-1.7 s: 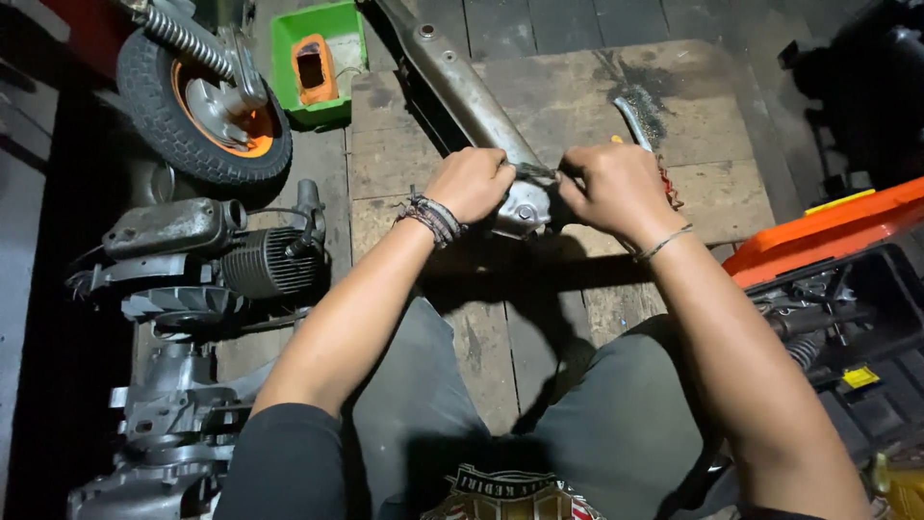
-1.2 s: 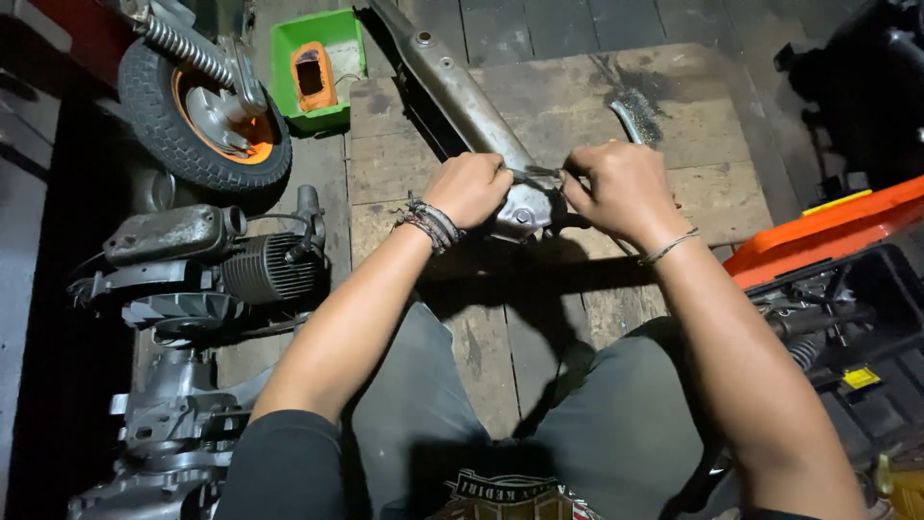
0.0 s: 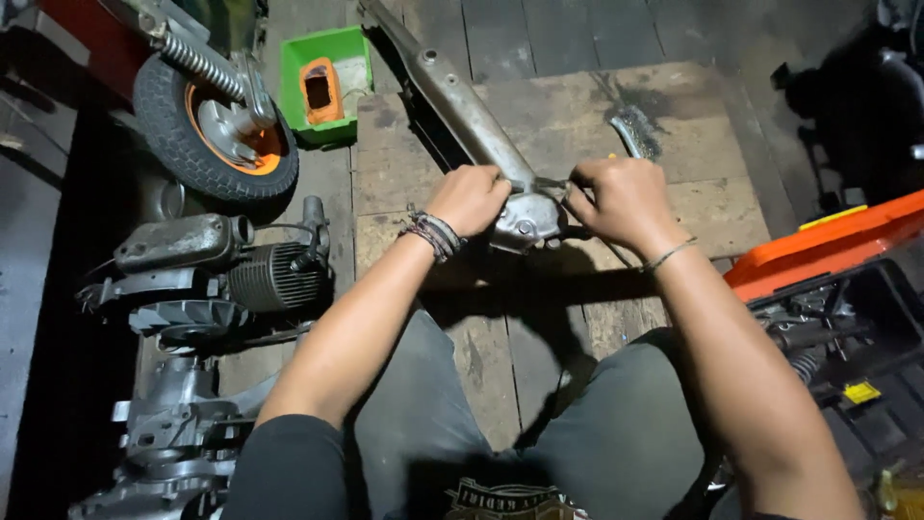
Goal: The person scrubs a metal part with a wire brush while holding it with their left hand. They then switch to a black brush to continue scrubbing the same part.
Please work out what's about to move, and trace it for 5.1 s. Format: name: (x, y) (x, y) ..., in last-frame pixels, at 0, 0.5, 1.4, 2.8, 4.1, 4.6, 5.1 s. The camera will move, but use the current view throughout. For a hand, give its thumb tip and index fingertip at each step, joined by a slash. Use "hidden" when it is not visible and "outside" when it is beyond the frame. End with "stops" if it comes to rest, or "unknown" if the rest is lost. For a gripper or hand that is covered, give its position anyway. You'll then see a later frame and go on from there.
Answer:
thin dark brush tool: (554, 183) (545, 191) (544, 188) (575, 184) (549, 152) (546, 158) (572, 185)
left hand: (507, 186)/(497, 198) (511, 186)/(496, 201) (509, 186)/(497, 199) (515, 197)/(502, 196) (521, 200)/(515, 188) stops
right hand: (571, 194)/(587, 193) (564, 204)/(577, 200) (560, 200)/(577, 198) (588, 193)/(601, 192) (569, 165)/(570, 177) (557, 170)/(569, 179) (590, 194)/(593, 190)

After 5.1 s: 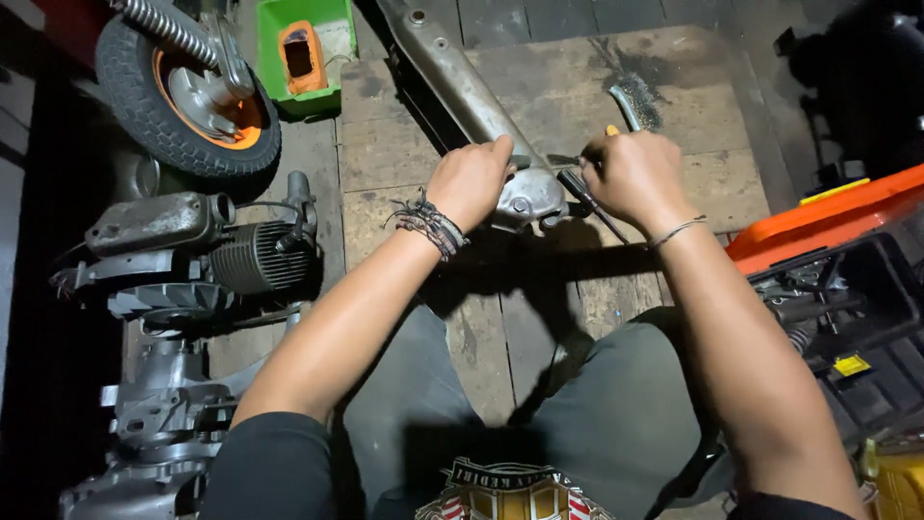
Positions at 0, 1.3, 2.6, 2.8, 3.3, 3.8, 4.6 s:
thin dark brush tool: (567, 159) (559, 152) (558, 152) (537, 164) (557, 147) (542, 160) (544, 154)
left hand: (510, 171)/(499, 164) (495, 172)/(485, 165) stops
right hand: (586, 169)/(589, 165) (579, 172)/(582, 163) (579, 170)/(580, 161) (554, 180)/(566, 180) (581, 161)/(584, 159) (563, 175)/(566, 170) (567, 166)/(568, 162)

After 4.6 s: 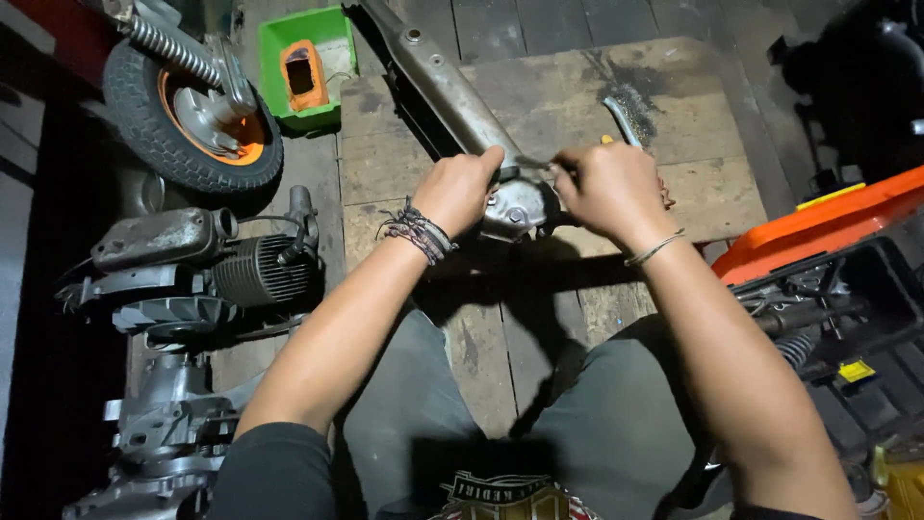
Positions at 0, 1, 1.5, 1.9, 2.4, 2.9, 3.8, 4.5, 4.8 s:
right hand: (561, 177)/(562, 172) (549, 193)/(566, 192) (570, 173)/(572, 170) (554, 183)/(559, 184) (569, 177)/(571, 169) (561, 185)/(563, 179) (554, 184)/(557, 180) (555, 186)/(562, 181) (551, 191)/(555, 186)

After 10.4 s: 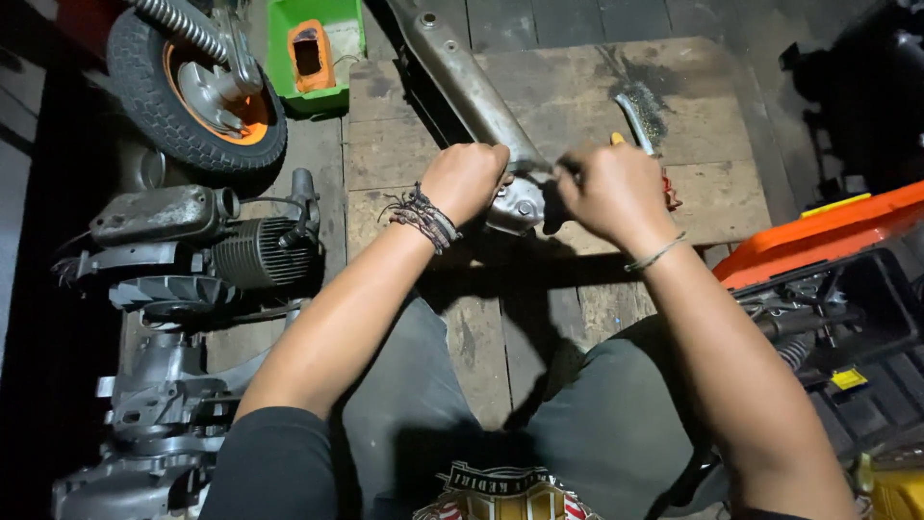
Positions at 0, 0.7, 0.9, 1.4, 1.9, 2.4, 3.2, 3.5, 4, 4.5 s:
thin dark brush tool: (543, 166) (565, 169) (549, 158) (568, 165) (547, 154) (567, 166) (542, 167) (557, 163) (571, 168) (543, 161)
right hand: (561, 180)/(565, 175) (577, 188)/(584, 182) (572, 178)/(574, 171) (591, 178)/(598, 175) (570, 169)/(572, 166) (591, 178)/(598, 177) (565, 178)/(570, 173) (579, 177)/(585, 175) (596, 177)/(600, 179) (566, 189)/(570, 181)

